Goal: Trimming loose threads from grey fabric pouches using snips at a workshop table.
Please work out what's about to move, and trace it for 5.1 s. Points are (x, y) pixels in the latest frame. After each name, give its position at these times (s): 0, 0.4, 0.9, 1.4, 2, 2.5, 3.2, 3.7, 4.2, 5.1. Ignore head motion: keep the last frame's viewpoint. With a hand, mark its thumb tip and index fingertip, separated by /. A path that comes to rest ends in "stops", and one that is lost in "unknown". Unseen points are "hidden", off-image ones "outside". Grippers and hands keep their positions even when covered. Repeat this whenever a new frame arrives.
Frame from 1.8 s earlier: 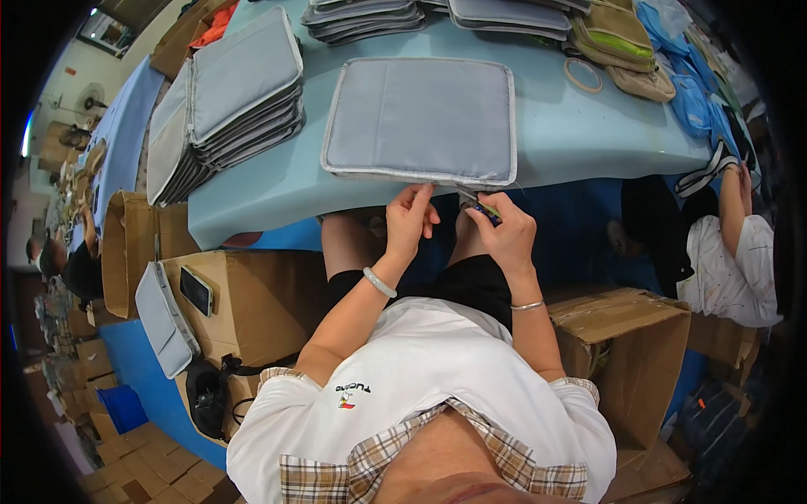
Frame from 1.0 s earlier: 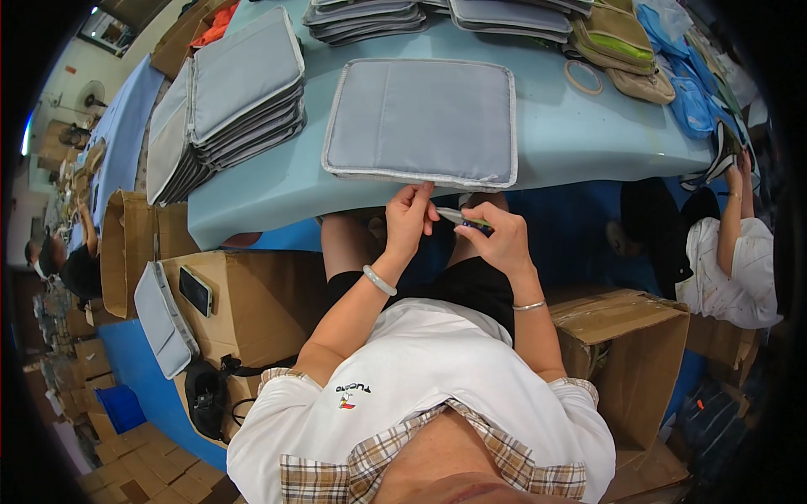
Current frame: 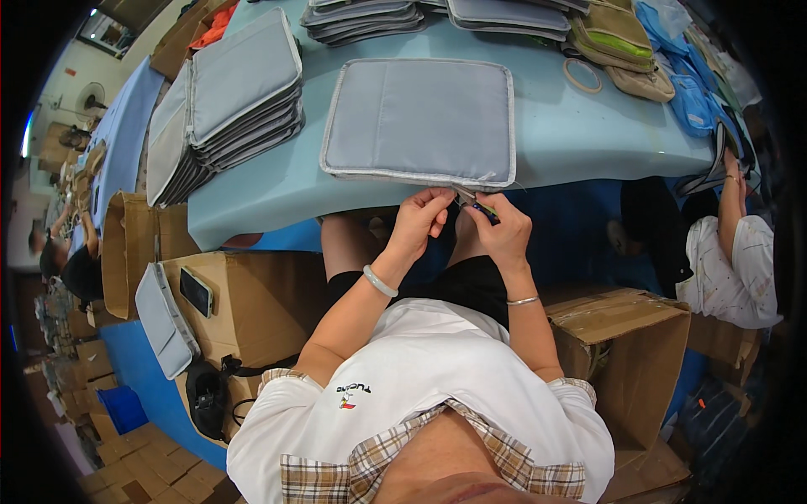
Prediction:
grey fabric zip pouch: (419, 122) (419, 121) (421, 121) (410, 111) (406, 108) stops
thread snips: (478, 205) (493, 214) (493, 212) (519, 218) (527, 197) (501, 184) (499, 181) (498, 181) (496, 182) (499, 202)
left hand: (448, 192)/(452, 197) (455, 206)/(446, 203) (441, 188)/(439, 186) (413, 171)/(413, 167) (475, 184)/(474, 176) (460, 175)/(458, 172) (465, 171)/(460, 170) (468, 175)/(465, 173) (460, 191)/(452, 185) (452, 194)/(447, 192)
right hand: (468, 205)/(481, 199) (483, 217)/(497, 206) (481, 217)/(497, 204) (504, 224)/(516, 210) (516, 202)/(530, 191) (500, 190)/(509, 179) (501, 191)/(507, 179) (501, 189)/(507, 178) (487, 189)/(495, 169) (489, 211)/(500, 196)

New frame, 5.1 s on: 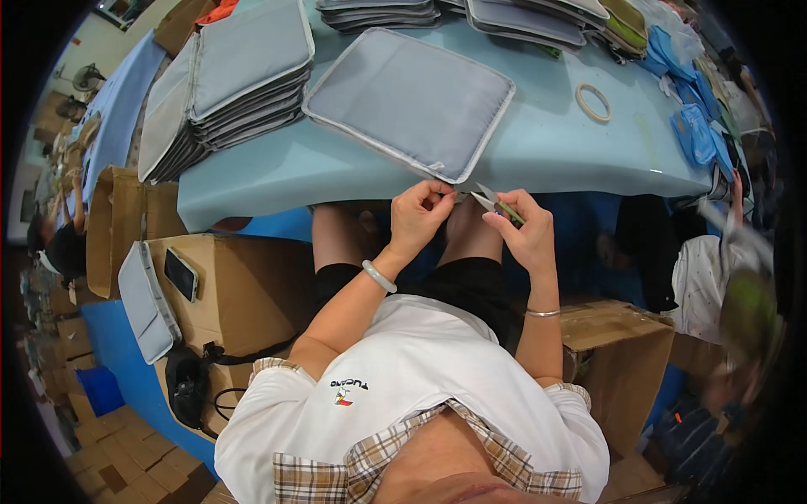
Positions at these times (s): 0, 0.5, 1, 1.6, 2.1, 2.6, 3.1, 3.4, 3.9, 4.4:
grey fabric zip pouch: (411, 103) (412, 104) (414, 106) (418, 103) (449, 116) (452, 118) (452, 119) (452, 117) (450, 116) (457, 92)
thread snips: (498, 205) (483, 202) (489, 204) (508, 183) (510, 205) (504, 201) (503, 205) (510, 203) (512, 204) (563, 203)
left hand: (451, 193)/(446, 191) (450, 194)/(447, 191) (438, 204)/(430, 205) (408, 155)/(407, 146) (470, 180)/(463, 182) (468, 187)/(471, 181) (468, 187)/(470, 181) (471, 179)/(470, 175) (472, 183)/(473, 173) (421, 151)/(415, 145)
right hand: (488, 214)/(499, 200) (473, 205)/(484, 198) (481, 216)/(491, 200) (489, 178)/(503, 170) (495, 211)/(509, 199) (494, 205)/(506, 197) (495, 207)/(505, 200) (498, 205)/(509, 196) (499, 205)/(508, 195) (543, 204)/(555, 193)

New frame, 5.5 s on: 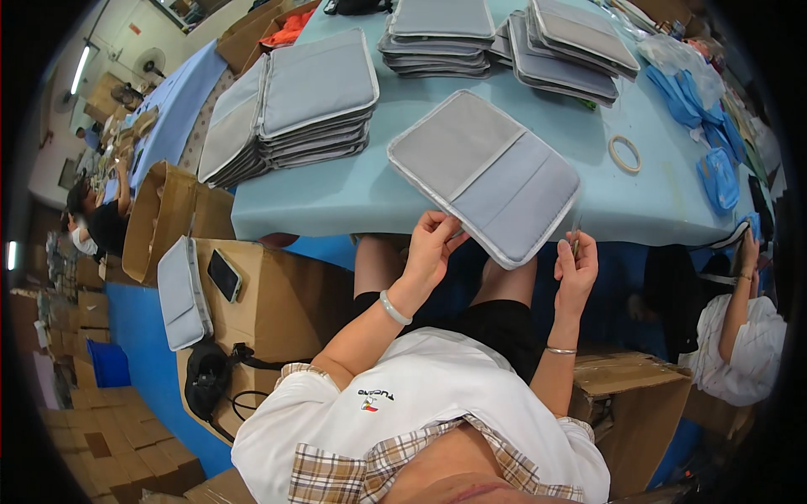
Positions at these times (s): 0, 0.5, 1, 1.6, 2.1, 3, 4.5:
grey fabric zip pouch: (484, 176) (485, 181) (457, 98) (514, 160) (508, 165) (515, 122) (501, 181)
thread snips: (575, 244) (561, 244) (596, 254) (591, 202) (571, 229) (555, 214) (630, 251)
left hand: (451, 215)/(449, 215) (427, 198)/(446, 199) (429, 170)/(424, 148) (472, 195)/(503, 172) (480, 197)/(504, 179) (527, 215)/(503, 159) (485, 186)/(488, 164)
right hand: (561, 239)/(568, 234) (547, 240)/(557, 234) (576, 240)/(584, 240) (577, 194)/(578, 194) (555, 226)/(567, 218) (521, 211)/(530, 210) (611, 251)/(614, 229)

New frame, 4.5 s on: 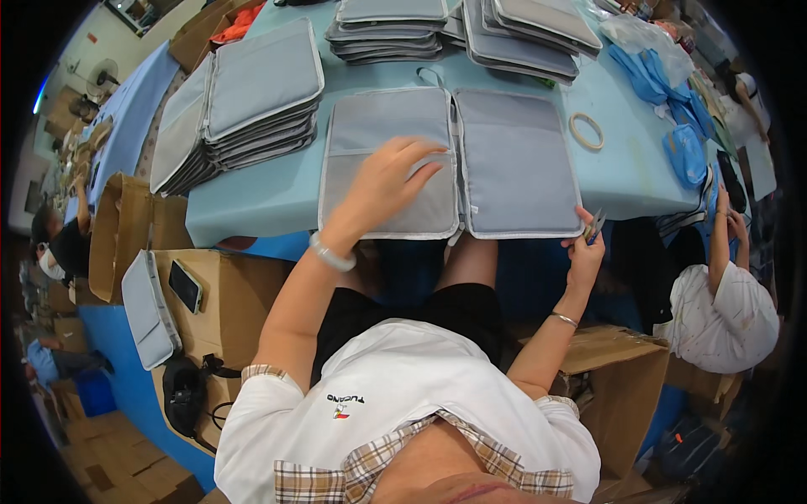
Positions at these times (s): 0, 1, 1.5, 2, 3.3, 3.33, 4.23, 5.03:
thread snips: (594, 227) (609, 222) (538, 167) (527, 169) (477, 153) (478, 153) (471, 153) (470, 152)
left hand: (438, 171)/(440, 148) (453, 154)/(448, 152) (459, 152)/(455, 153) (453, 157)/(454, 154) (451, 153)/(452, 146) (451, 152)/(452, 146) (450, 144)/(452, 139) (449, 144)/(450, 139)
right hand: (575, 228)/(576, 206) (599, 209)/(610, 194) (529, 169)/(532, 150) (521, 172)/(530, 162) (477, 158)/(486, 150) (477, 159)/(486, 151) (469, 160)/(479, 153) (467, 157)/(478, 150)

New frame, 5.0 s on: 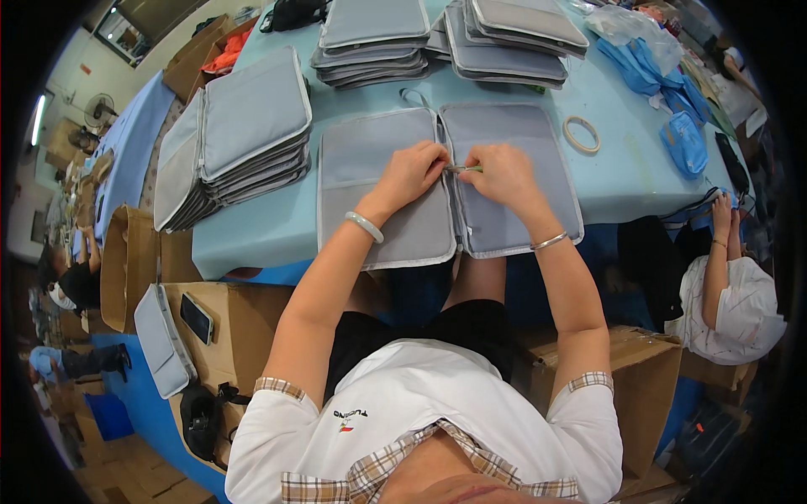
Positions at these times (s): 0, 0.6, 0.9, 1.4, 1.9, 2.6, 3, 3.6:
thread snips: (465, 169) (532, 179) (596, 212) (578, 222) (572, 228) stops
left hand: (444, 163)/(444, 157) (427, 214)/(427, 211) (418, 303)/(424, 297) (381, 240)/(399, 242) (368, 239)/(386, 246) (430, 229)/(434, 216) (428, 212)/(432, 206) (431, 205)/(431, 204)
right hand: (463, 175)/(473, 166) (521, 186)/(529, 176) (580, 208)/(590, 206) (569, 219)/(572, 222) (561, 227)/(561, 231) stops

